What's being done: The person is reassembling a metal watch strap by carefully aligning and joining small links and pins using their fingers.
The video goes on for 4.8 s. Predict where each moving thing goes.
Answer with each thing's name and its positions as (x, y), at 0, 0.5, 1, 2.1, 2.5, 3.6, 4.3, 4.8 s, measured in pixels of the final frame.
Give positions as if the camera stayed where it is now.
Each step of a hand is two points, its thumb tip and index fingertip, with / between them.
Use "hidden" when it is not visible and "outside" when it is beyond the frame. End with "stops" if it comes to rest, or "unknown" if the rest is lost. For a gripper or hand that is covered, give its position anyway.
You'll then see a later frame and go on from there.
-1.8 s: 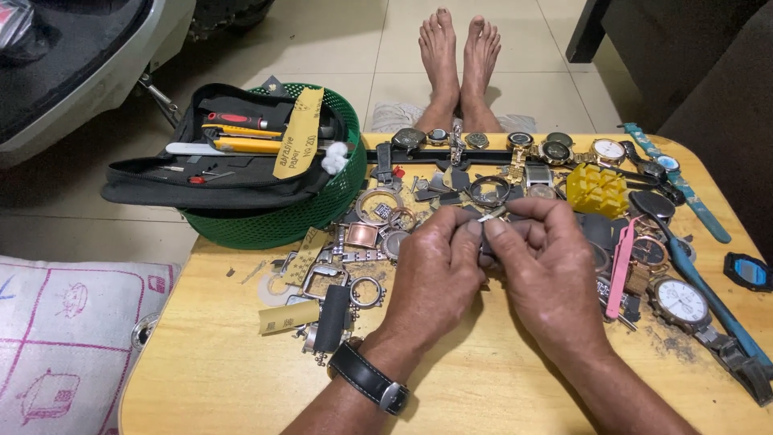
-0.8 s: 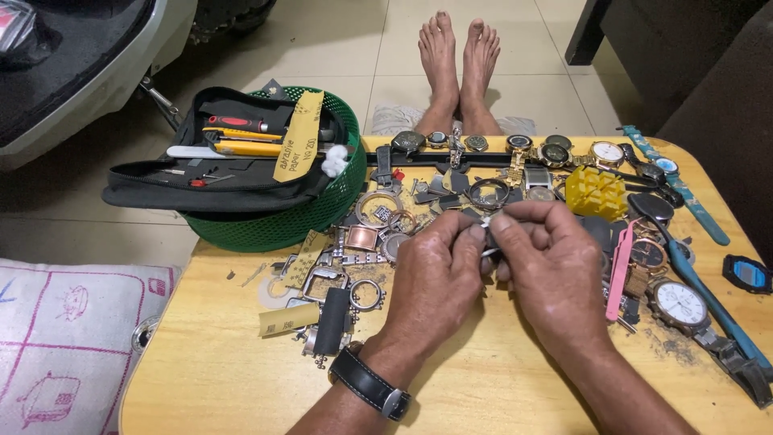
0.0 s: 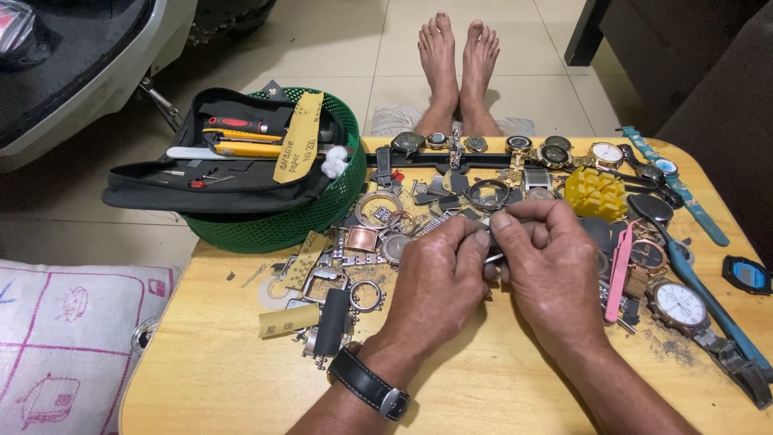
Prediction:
right hand: (500, 227)/(508, 211) (507, 222)/(522, 203) (506, 220)/(517, 201) (504, 230)/(514, 202) (507, 228)/(521, 201) (501, 227)/(512, 206) (505, 220)/(518, 204) (505, 222)/(522, 200)

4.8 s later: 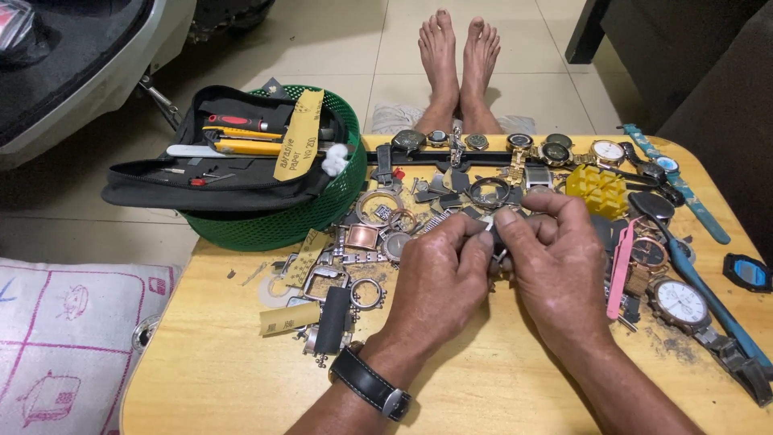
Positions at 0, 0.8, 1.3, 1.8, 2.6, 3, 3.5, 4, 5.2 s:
left hand: (487, 245)/(492, 250) (493, 251)/(500, 254) (479, 240)/(488, 238) (490, 247)/(500, 250) (491, 248)/(502, 233) (484, 243)/(494, 227) (485, 248)/(491, 227) (484, 246)/(488, 224) (483, 242)/(483, 225)
right hand: (506, 222)/(523, 199) (509, 221)/(518, 201) (501, 227)/(513, 202) (505, 220)/(516, 201) (512, 219)/(521, 199) (508, 227)/(519, 199) (512, 220)/(516, 203) (510, 228)/(503, 212) (505, 231)/(507, 219)

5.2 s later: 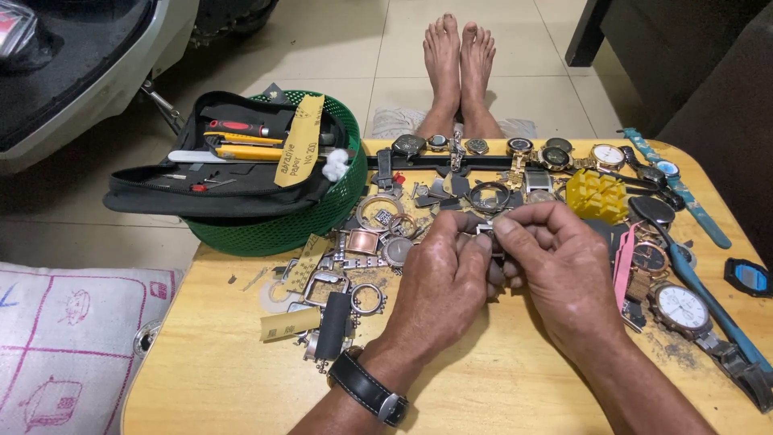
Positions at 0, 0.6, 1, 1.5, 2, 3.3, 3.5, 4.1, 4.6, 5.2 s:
small silver rectangular watch case: (492, 239) (495, 240) (489, 236) (495, 239) (502, 243) (497, 239) (503, 243) (506, 247) stops
left hand: (483, 244)/(483, 227) (486, 247)/(491, 229) (479, 240)/(482, 224) (484, 241)/(489, 224) (497, 249)/(499, 232) (483, 241)/(490, 230) (496, 250)/(496, 237) (500, 260)/(498, 243) (498, 262)/(503, 261) (495, 255)/(504, 257)
right hand: (505, 233)/(507, 221) (509, 226)/(511, 212) (504, 237)/(511, 205) (509, 223)/(513, 201) (511, 220)/(515, 204) (510, 223)/(511, 203) (511, 219)/(515, 203) (509, 224)/(508, 209) stops

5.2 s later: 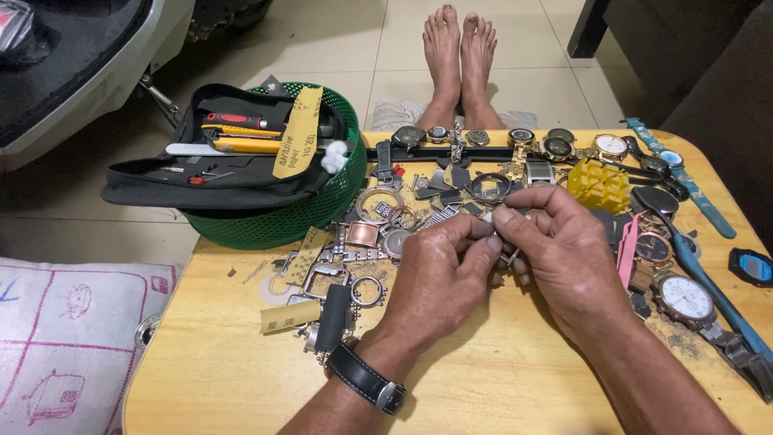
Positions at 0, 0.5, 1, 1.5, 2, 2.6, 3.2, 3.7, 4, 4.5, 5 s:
small silver rectangular watch case: (504, 247) (495, 234) (497, 236) (494, 231) (501, 238) (501, 241) (505, 242) (501, 242) (507, 249) (509, 248) (501, 240)
left hand: (494, 250)/(503, 251) (485, 242)/(496, 224) (490, 246)/(496, 222) (489, 240)/(490, 218) (497, 249)/(501, 228) (499, 253)/(499, 232) (503, 257)/(503, 236) (496, 248)/(495, 243) (496, 257)/(504, 248) (500, 254)/(502, 249) (492, 244)/(498, 244)

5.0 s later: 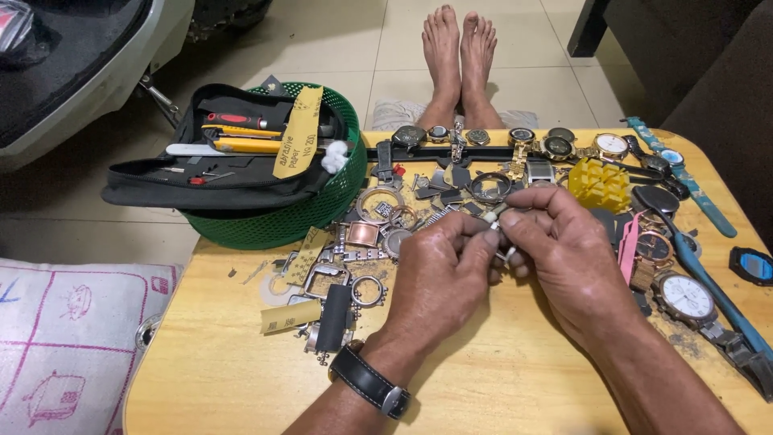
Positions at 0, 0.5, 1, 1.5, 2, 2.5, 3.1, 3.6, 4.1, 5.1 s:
left hand: (492, 243)/(498, 243) (488, 243)/(497, 239) (496, 248)/(493, 236) (498, 251)/(498, 239) (491, 245)/(493, 239) (491, 244)/(491, 231) (493, 247)/(495, 233) (499, 254)/(503, 251) (491, 244)/(494, 243) (485, 241)/(491, 225)

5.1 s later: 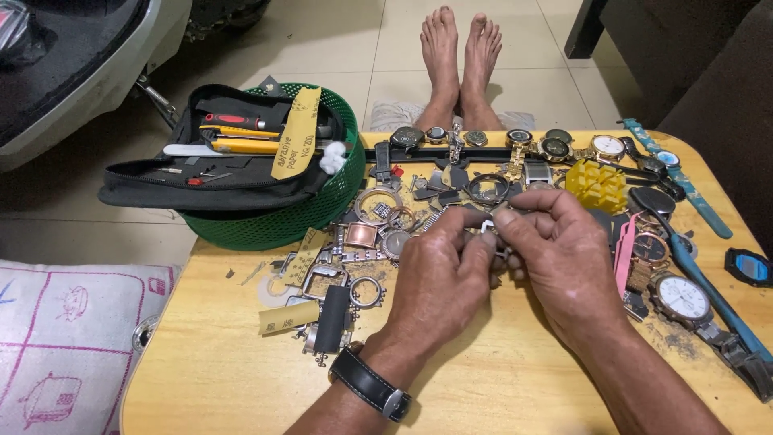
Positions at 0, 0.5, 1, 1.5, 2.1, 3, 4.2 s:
left hand: (487, 243)/(493, 226) (500, 245)/(496, 248) (487, 241)/(488, 242) (487, 238)/(490, 230) (486, 239)/(489, 232) (479, 235)/(486, 224) (482, 241)/(490, 240)

